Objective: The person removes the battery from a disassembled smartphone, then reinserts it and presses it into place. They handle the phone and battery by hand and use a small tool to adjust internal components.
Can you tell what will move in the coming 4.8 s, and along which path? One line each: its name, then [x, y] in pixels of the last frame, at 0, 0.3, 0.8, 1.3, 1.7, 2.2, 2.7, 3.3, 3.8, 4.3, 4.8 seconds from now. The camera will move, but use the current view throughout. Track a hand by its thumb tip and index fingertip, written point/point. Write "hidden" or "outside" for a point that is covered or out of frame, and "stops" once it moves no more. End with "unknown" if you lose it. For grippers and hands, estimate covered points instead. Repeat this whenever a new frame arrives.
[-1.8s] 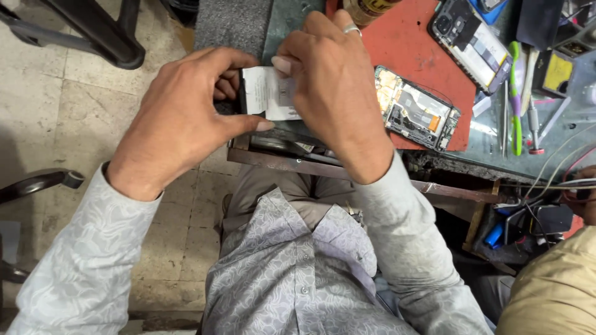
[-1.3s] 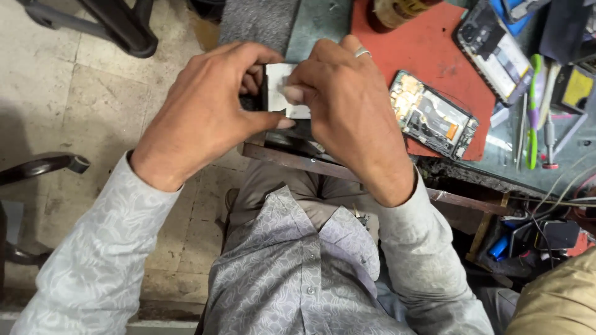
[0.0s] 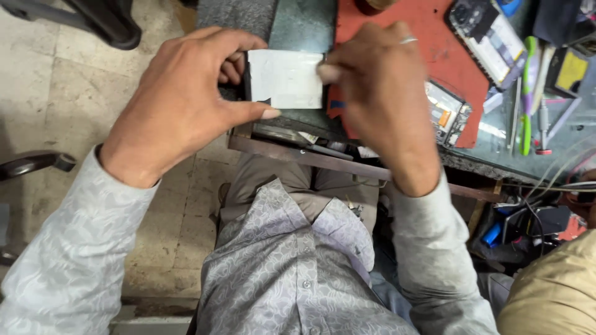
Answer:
flat phone battery with white label: [286, 80] [281, 83] [280, 94] [291, 71] [293, 59] [347, 97] [367, 125] [442, 132] [425, 99] stops
left hand: [271, 116]/[259, 50] [266, 117]/[259, 36] [266, 80]/[253, 70] [272, 76]/[250, 46] [278, 62]/[256, 25] [332, 89]/[331, 64] [350, 128]/[352, 112] [375, 108]/[398, 48] [387, 119]/[400, 54] [383, 117]/[397, 57] [382, 116]/[399, 57]
right hand: [321, 62]/[316, 58] [335, 103]/[307, 77] [306, 97]/[297, 83] [301, 70]/[311, 23] [299, 47]/[314, 17] [342, 112]/[346, 102] [357, 145]/[361, 129] [432, 171]/[458, 133] [417, 131]/[442, 93] stops

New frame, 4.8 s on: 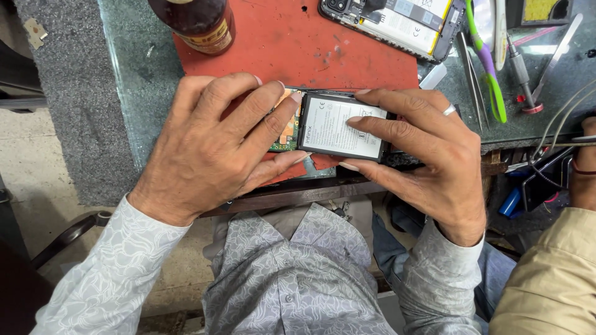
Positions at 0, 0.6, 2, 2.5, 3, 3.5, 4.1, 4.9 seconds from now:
flat phone battery with white label: [344, 128] [340, 127] [342, 120] [338, 119] [339, 124] [346, 123] [350, 110] [351, 112]
opened Infinix smartphone: [317, 121] [317, 121] [317, 121] [317, 121] [327, 129] [333, 127] [341, 112] [343, 114]
left hand: [300, 162]/[289, 98] [306, 162]/[289, 103] [311, 147]/[306, 96] [307, 145]/[304, 95] [294, 190]/[318, 94] [287, 152]/[289, 130] [298, 137]/[298, 114] [275, 116]/[294, 81]
right hand: [349, 167]/[359, 121] [348, 167]/[355, 120] [365, 144]/[385, 98] [362, 145]/[378, 100] [361, 160]/[362, 107] [377, 160]/[372, 114] [383, 135]/[381, 104] [390, 131]/[385, 105]

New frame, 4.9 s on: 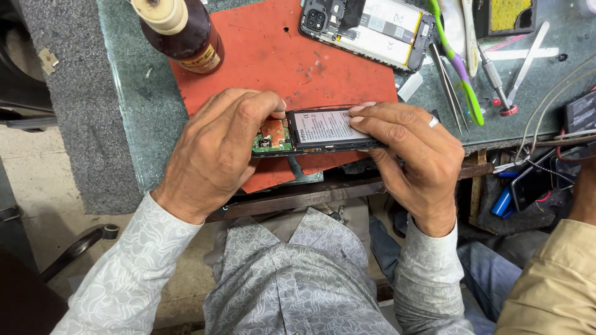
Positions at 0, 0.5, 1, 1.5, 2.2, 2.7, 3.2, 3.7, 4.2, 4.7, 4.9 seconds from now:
opened Infinix smartphone: [319, 130] [318, 130] [319, 129] [320, 128] [321, 128] [321, 130] [321, 129] [327, 145] [322, 154] [321, 148] [318, 144]
metal tweezers: [450, 88] [450, 88] [450, 88] [450, 88] [450, 88] [450, 88] [450, 88] [450, 88] [450, 88] [425, 102] [412, 94]
left hand: [262, 132]/[272, 102] [265, 130]/[271, 109] [264, 125]/[278, 108] [268, 133]/[281, 108] [285, 162]/[282, 136] [283, 158]/[284, 135] [281, 147]/[286, 129] [282, 149]/[281, 129] [280, 155]/[272, 143] [283, 152]/[278, 137] [284, 148]/[280, 132]
right hand: [369, 141]/[360, 119] [369, 136]/[358, 117] [371, 140]/[358, 118] [368, 136]/[358, 116] [370, 140]/[358, 118] [374, 141]/[358, 119] [369, 136]/[358, 117] [375, 136]/[379, 130] [459, 133]/[466, 126] [374, 145]/[404, 144] [355, 137]/[386, 135]

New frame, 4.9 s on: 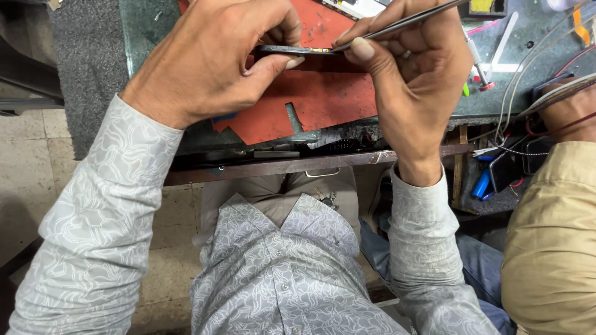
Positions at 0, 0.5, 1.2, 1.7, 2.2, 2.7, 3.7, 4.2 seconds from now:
metal tweezers: [402, 23] [422, 20] [420, 26] [416, 22] [416, 21] [416, 21] [410, 22] [409, 23]

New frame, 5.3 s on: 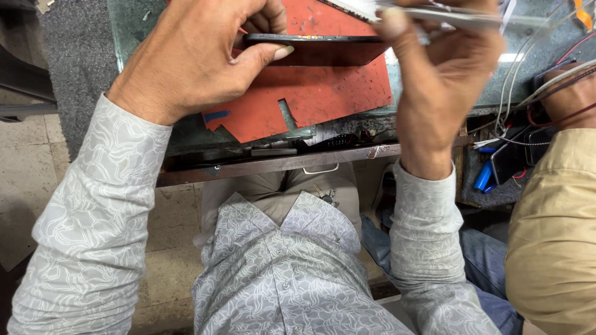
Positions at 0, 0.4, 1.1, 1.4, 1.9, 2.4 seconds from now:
opened Infinix smartphone: [315, 45] [313, 43] [317, 87] [313, 101] [312, 108] [277, 133]
metal tweezers: [461, 18] [419, 76] [433, 138] [417, 171] [405, 191] [415, 192]
left hand: [278, 50]/[269, 28] [276, 47]/[268, 25] [213, 50]/[282, 40] [271, 115]/[309, 96] [278, 134]/[307, 116] [231, 134]/[308, 117]
right hand: [391, 13]/outside [386, 34]/[374, 26] [381, 102]/[372, 84] [380, 129]/[372, 107] [369, 153]/[372, 129] [377, 145]/[373, 133]

